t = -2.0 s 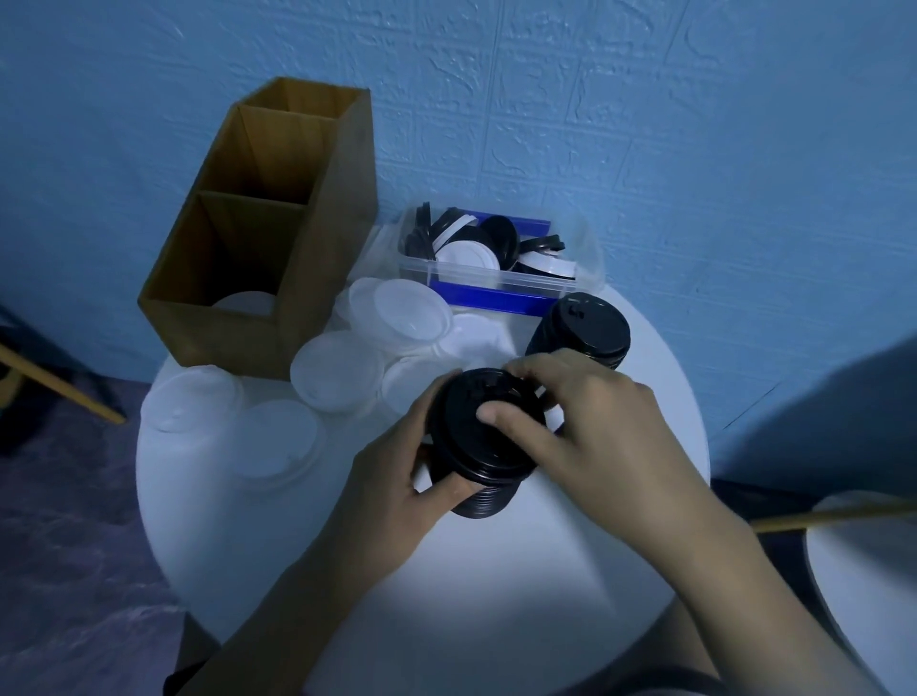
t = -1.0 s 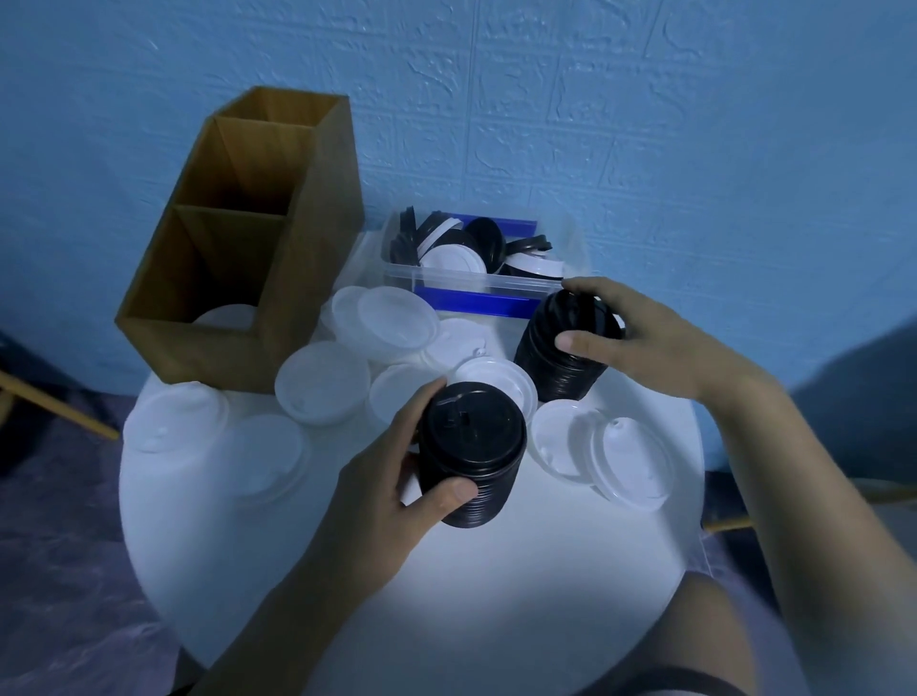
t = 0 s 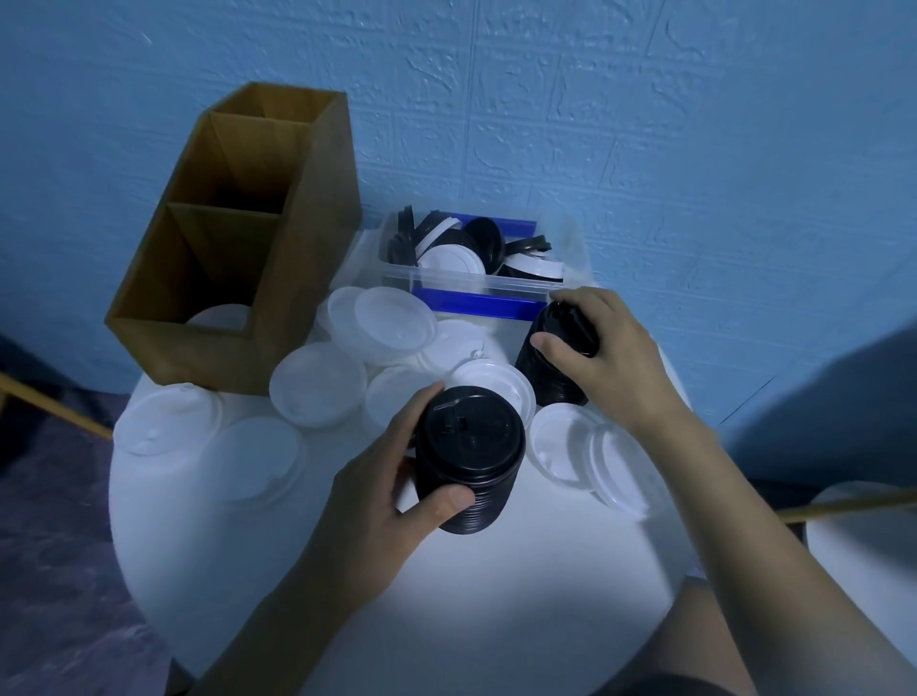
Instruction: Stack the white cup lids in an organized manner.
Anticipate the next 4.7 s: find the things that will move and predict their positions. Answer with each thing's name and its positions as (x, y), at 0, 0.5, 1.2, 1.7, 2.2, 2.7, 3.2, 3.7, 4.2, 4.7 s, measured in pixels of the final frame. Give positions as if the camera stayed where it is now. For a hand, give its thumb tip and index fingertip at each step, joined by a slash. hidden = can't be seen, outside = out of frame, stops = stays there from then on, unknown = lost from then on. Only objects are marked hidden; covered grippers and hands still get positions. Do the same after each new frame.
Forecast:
black cup lid: (483, 243) (483, 243) (483, 243) (480, 238) (482, 256) (481, 412) (546, 395) (476, 433) (476, 430) (471, 426)
left hand: (462, 498)/(449, 393) (461, 498)/(447, 395) (462, 499)/(447, 395) (457, 498)/(441, 391) (456, 496)/(442, 390) (459, 490)/(449, 394) (458, 494)/(445, 397) (466, 497)/(458, 402) (467, 505)/(453, 402) (459, 475)/(443, 392)
right hand: (537, 338)/(547, 298) (528, 351)/(553, 293) (554, 265)/(547, 246) (486, 239)/(490, 231) (521, 258)/(501, 222) (490, 466)/(509, 430) (539, 427)/(539, 346) (474, 470)/(440, 382) (475, 477)/(466, 388) (475, 465)/(472, 386)

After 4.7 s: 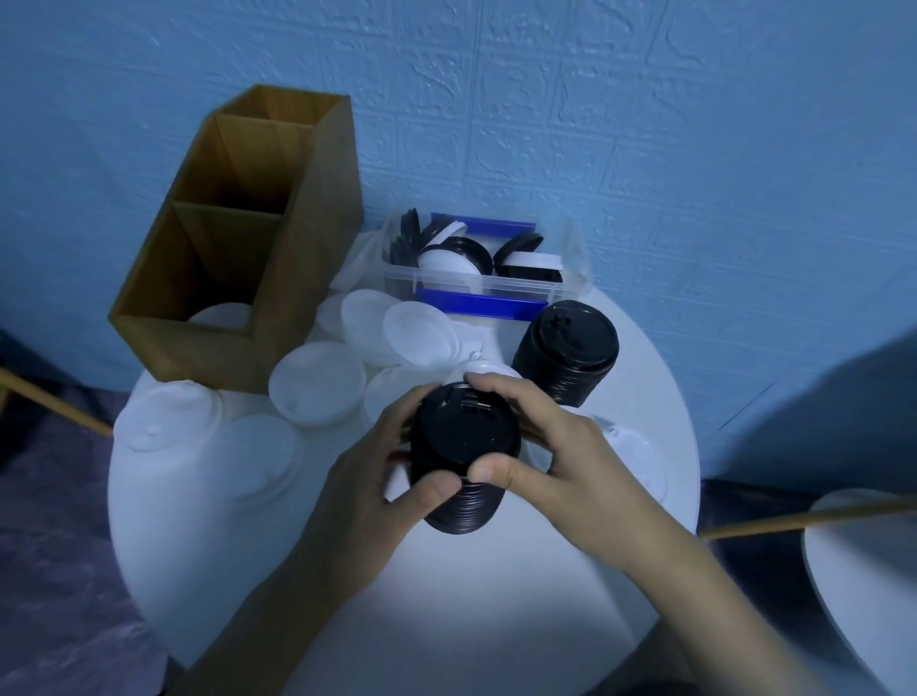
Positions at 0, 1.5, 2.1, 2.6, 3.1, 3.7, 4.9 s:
black cup lid: hidden (444, 333) (614, 292) (620, 299) (583, 329) (575, 332) (575, 322)
right hand: (470, 465)/(469, 386) (482, 313)/(449, 291) (636, 303)/(616, 256) (591, 318)/(613, 282) (555, 349)/(602, 288) (538, 349)/(562, 293) (524, 233)/(516, 215)

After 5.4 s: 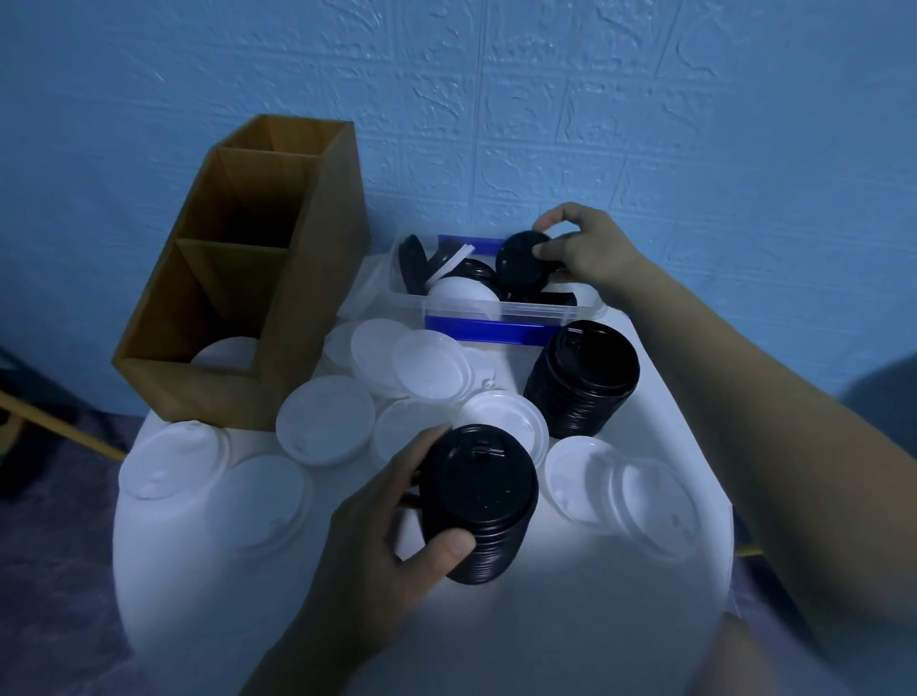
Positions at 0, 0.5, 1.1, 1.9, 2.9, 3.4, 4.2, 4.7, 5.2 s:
stack of black cup lids: (479, 511) (480, 517) (482, 514) (465, 505) (468, 493) stops
black cup lid: (527, 261) (510, 428) (485, 467) (471, 462) stops
black cup lid: hidden hidden hidden hidden (485, 260) (517, 246) (633, 345) (609, 356) (599, 355)
left hand: (465, 527)/(443, 430) (470, 523)/(446, 428) (476, 537)/(453, 429) (470, 546)/(434, 423) stops
right hand: (539, 252)/(537, 236) (541, 407)/(499, 374) (472, 529)/(466, 413) (463, 521)/(450, 412) (497, 264)/(510, 264) (538, 225)/(543, 232) (599, 336)/(616, 299) (580, 376)/(595, 299) (574, 379)/(585, 305)

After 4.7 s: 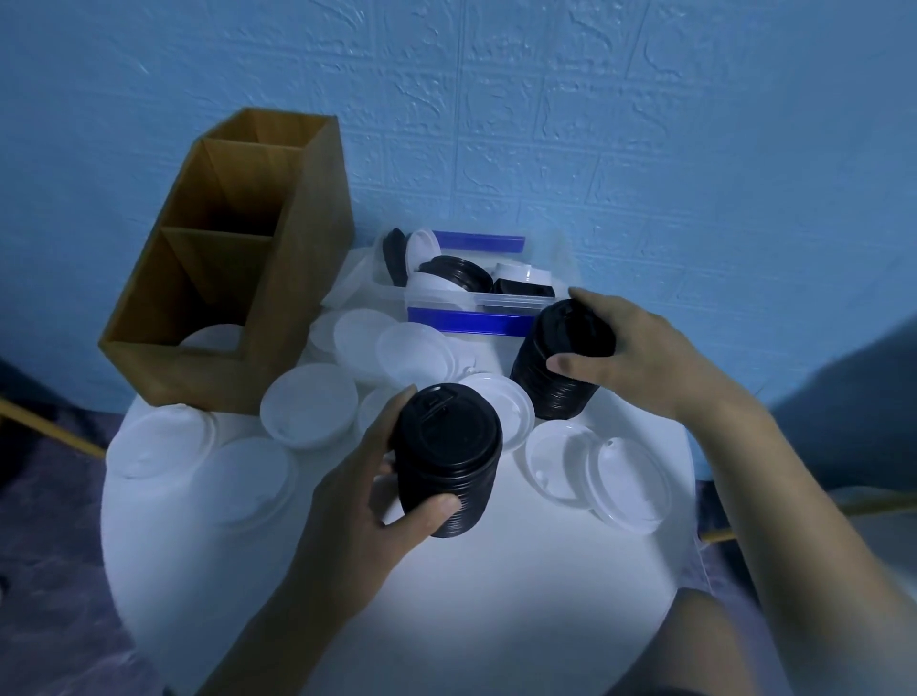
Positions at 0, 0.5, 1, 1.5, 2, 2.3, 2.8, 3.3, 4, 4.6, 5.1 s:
stack of black cup lids: (447, 468) (447, 466) (447, 465) (448, 465) (450, 463) (448, 462) (447, 463) (448, 464) (447, 465) (440, 467) (412, 472)
black cup lid: (449, 428) (449, 428) (449, 428) (449, 428) (449, 428) (449, 428) (449, 428) (449, 428) (449, 428) (449, 428) (410, 436)
black cup lid: (457, 271) (457, 271) (457, 271) (457, 271) (457, 271) (451, 265) (488, 219) (591, 309) (580, 319) (568, 328) (556, 346)
left hand: (443, 507)/(415, 396) (447, 510)/(418, 396) (447, 512)/(422, 399) (450, 513)/(425, 402) (451, 511)/(426, 397) (447, 510)/(420, 397) (446, 509)/(422, 398) (448, 511)/(423, 402) (446, 511)/(421, 400) (444, 517)/(412, 397) (423, 523)/(376, 406)
right hand: (552, 357)/(567, 285) (547, 361)/(558, 292) (540, 363)/(548, 302) (541, 360)/(565, 282) (523, 254)/(524, 242) (473, 282)/(471, 297) (505, 230)/(495, 224) (603, 288)/(582, 282) (581, 293)/(574, 304) (535, 349)/(552, 295) (526, 381)/(527, 314)

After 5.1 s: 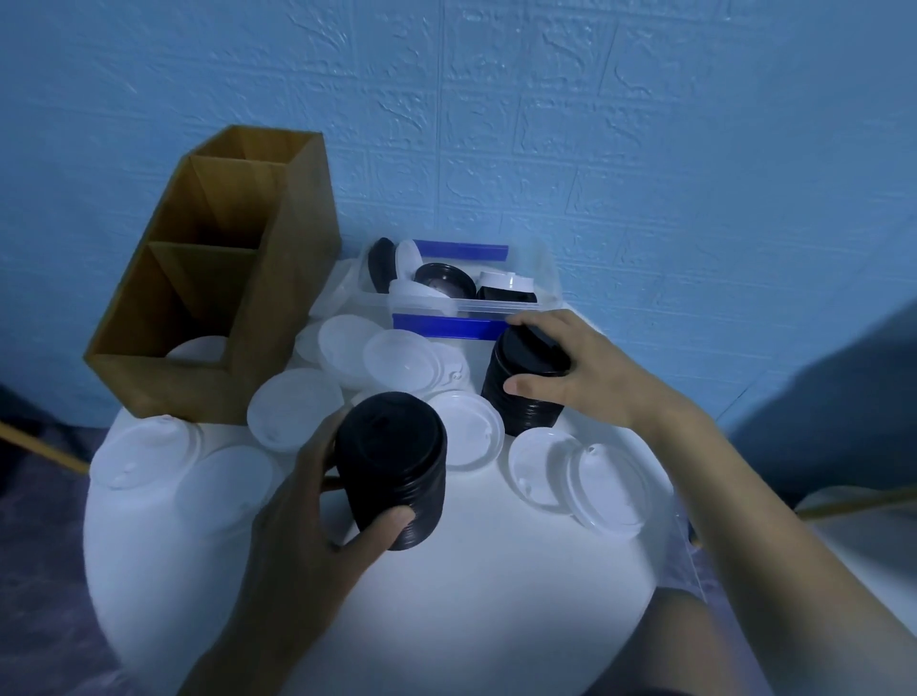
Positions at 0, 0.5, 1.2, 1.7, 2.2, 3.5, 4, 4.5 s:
stack of black cup lids: (393, 474) (430, 492) stops
black cup lid: (390, 438) (431, 456) stops
black cup lid: (444, 281) (444, 281) (444, 281) (444, 281) (444, 281) (440, 277) (441, 277) (478, 229)
left hand: (403, 523)/(357, 410) (432, 552)/(403, 423) (416, 528)/(388, 380) (502, 339)/(504, 286) (512, 366)/(498, 311) unknown
right hand: (506, 385)/(507, 320) (499, 382)/(522, 317) (520, 371)/(522, 309) (525, 370)/(532, 308) (531, 384)/(527, 321) (477, 300)/(459, 304) (465, 303)/(458, 311) (514, 233)/(512, 230)

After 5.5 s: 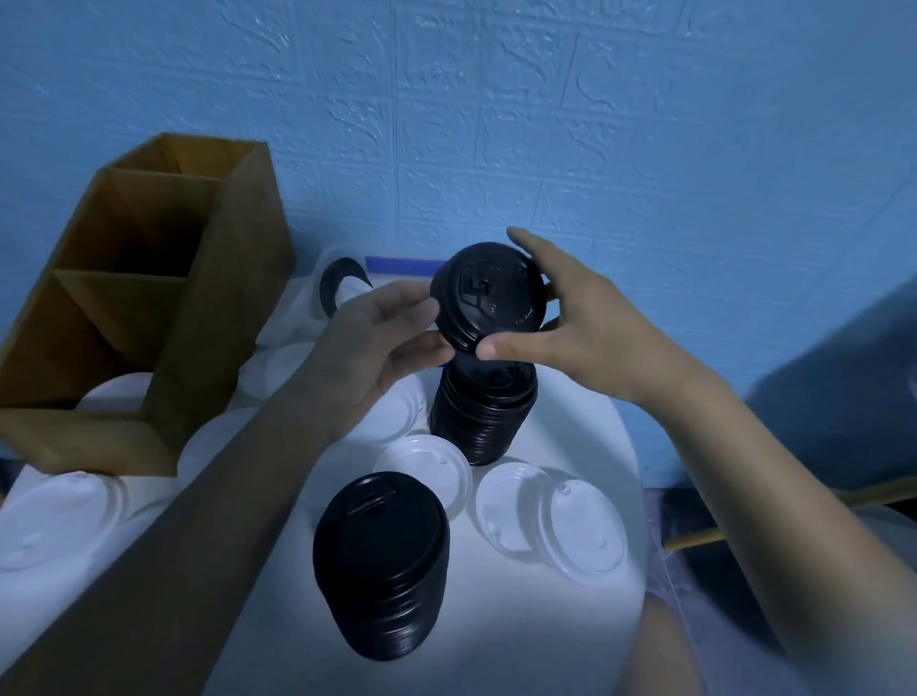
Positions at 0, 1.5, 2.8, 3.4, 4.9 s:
black cup lid: (493, 294) (529, 332) (488, 373) (486, 375) hidden
black cup lid: hidden (558, 422) (558, 422) (559, 418) (479, 369)
left hand: (433, 310)/(449, 297) (468, 362)/(459, 309) (484, 428)/(484, 335) (487, 418)/(476, 344) (489, 431)/(456, 322)
right hand: (473, 353)/(502, 232) (512, 373)/(528, 278) (483, 413)/(488, 333) (543, 436)/(548, 377) (471, 410)/(462, 337)

